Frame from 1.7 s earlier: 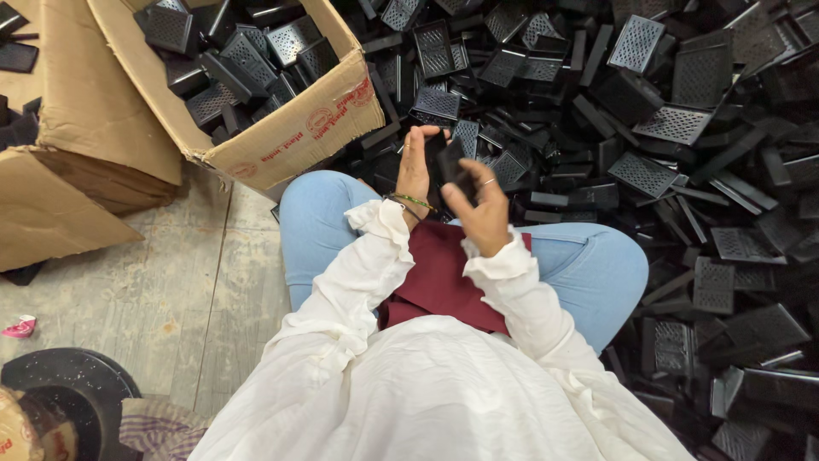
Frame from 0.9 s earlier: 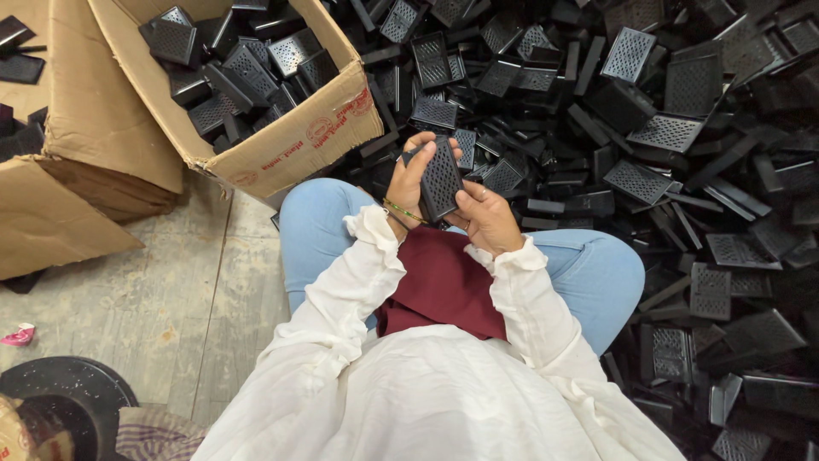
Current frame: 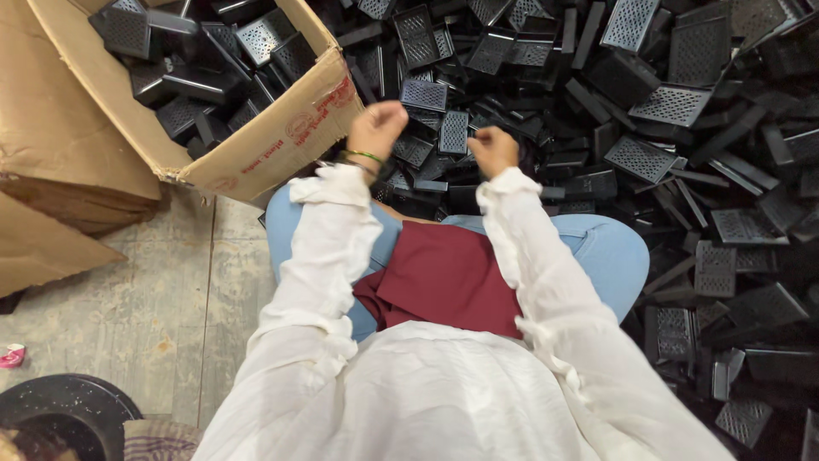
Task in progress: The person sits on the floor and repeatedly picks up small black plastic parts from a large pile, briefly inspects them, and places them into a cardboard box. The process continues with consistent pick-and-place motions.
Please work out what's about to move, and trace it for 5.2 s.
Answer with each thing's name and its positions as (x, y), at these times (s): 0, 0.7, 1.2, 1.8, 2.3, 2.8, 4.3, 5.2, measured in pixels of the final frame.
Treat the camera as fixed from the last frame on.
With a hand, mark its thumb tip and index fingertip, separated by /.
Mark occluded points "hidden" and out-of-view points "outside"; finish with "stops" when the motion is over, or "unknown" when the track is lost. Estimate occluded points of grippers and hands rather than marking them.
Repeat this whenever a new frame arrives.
black perforated plastic case: (424, 95) (412, 92) (435, 136) (440, 158) (438, 164) (425, 159) (268, 31) (268, 31)
left hand: (407, 109)/(404, 99) (413, 110)/(396, 93) (418, 106)/(432, 110) (399, 123)/(436, 116) (404, 131)/(438, 117) (435, 172)/(425, 150) (398, 129)/(406, 113) (404, 126)/(416, 107)
right hand: (462, 133)/(475, 126) (406, 121)/(416, 71) (423, 145)/(438, 125) (431, 184)/(447, 152) (430, 189)/(444, 155) (455, 184)/(447, 172) (416, 181)/(429, 154) (438, 163)/(443, 136)

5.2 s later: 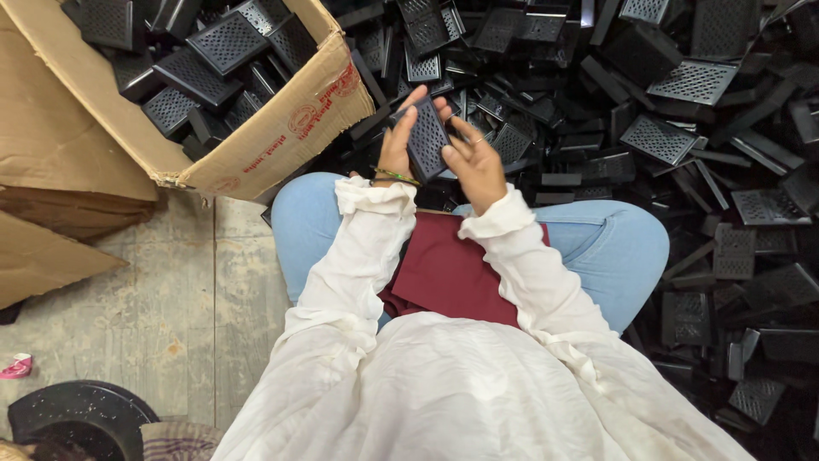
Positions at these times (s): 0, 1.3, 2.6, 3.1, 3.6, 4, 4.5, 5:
black perforated plastic case: (426, 138) hidden (148, 87) stops
black perforated plastic case: hidden hidden (403, 124) (408, 131) (406, 134) (486, 139) (460, 157) (456, 159)
left hand: (410, 114)/(421, 92) (458, 132)/(445, 115) (415, 96)/(398, 81) (420, 98)/(404, 86) (414, 115)/(405, 97) (479, 136)/(480, 130) (399, 111)/(452, 102) (463, 137)/(459, 109)
right hand: (447, 151)/(451, 123) (506, 111)/(508, 95) (444, 49)/(439, 26) (469, 115)/(463, 86) (527, 134)/(529, 123) (485, 162)/(502, 135) (460, 192)/(476, 155) (452, 198)/(468, 160)

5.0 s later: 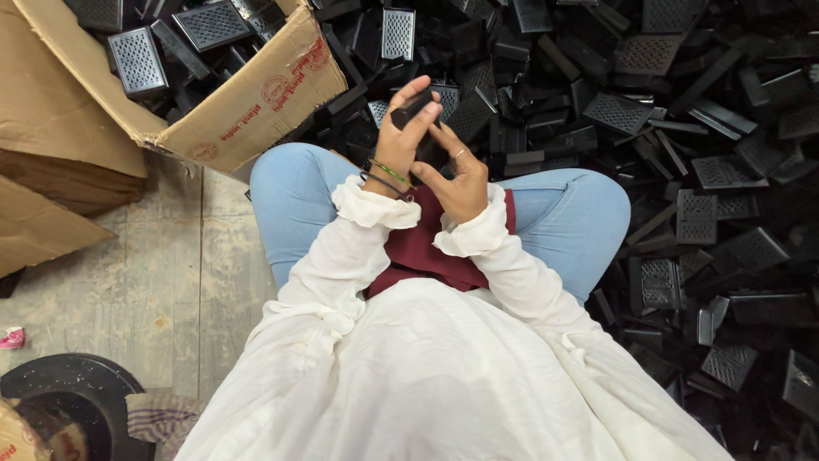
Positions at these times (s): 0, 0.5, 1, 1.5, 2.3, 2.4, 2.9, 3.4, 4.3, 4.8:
black perforated plastic case: (420, 125) (421, 129) (335, 66) outside stops
black perforated plastic case: hidden hidden hidden hidden (419, 108) (415, 109) (422, 114) (422, 137) (405, 129) (405, 106)
black plastic case half: hidden hidden (473, 106) (491, 109) (475, 99) stops
left hand: (427, 106)/(425, 82) (427, 167)/(420, 150) (339, 65)/(344, 65) (399, 118)/(392, 109) (408, 100)/(398, 121) (392, 103)/(383, 114) (430, 152)/(410, 87) (432, 143)/(427, 113) (396, 105)/(402, 104) (415, 152)/(412, 136)
right hand: (417, 164)/(431, 127) (446, 157)/(445, 142) (468, 107)/(489, 75) (503, 109)/(516, 88) (482, 161)/(481, 140) (478, 152)/(480, 139) (445, 136)/(452, 120) (431, 154)/(444, 125) (424, 150)/(424, 129) (438, 156)/(437, 144)

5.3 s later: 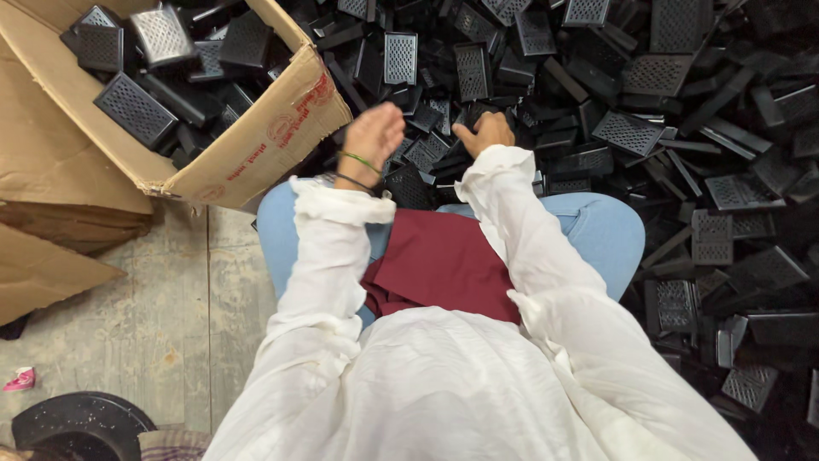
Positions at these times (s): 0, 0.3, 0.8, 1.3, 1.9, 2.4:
black perforated plastic case: hidden (419, 126) (385, 142) (408, 143) (411, 146) (403, 146)
left hand: (387, 107)/(392, 104) (427, 126)/(404, 111) (355, 97)/(379, 105) (384, 112)/(404, 113) (392, 125)/(403, 120) (383, 116)/(392, 107)
right hand: (454, 123)/(478, 125) (411, 153)/(419, 147) (400, 135)/(415, 114) (404, 166)/(412, 141) (409, 172)/(416, 143) (432, 157)/(420, 152)

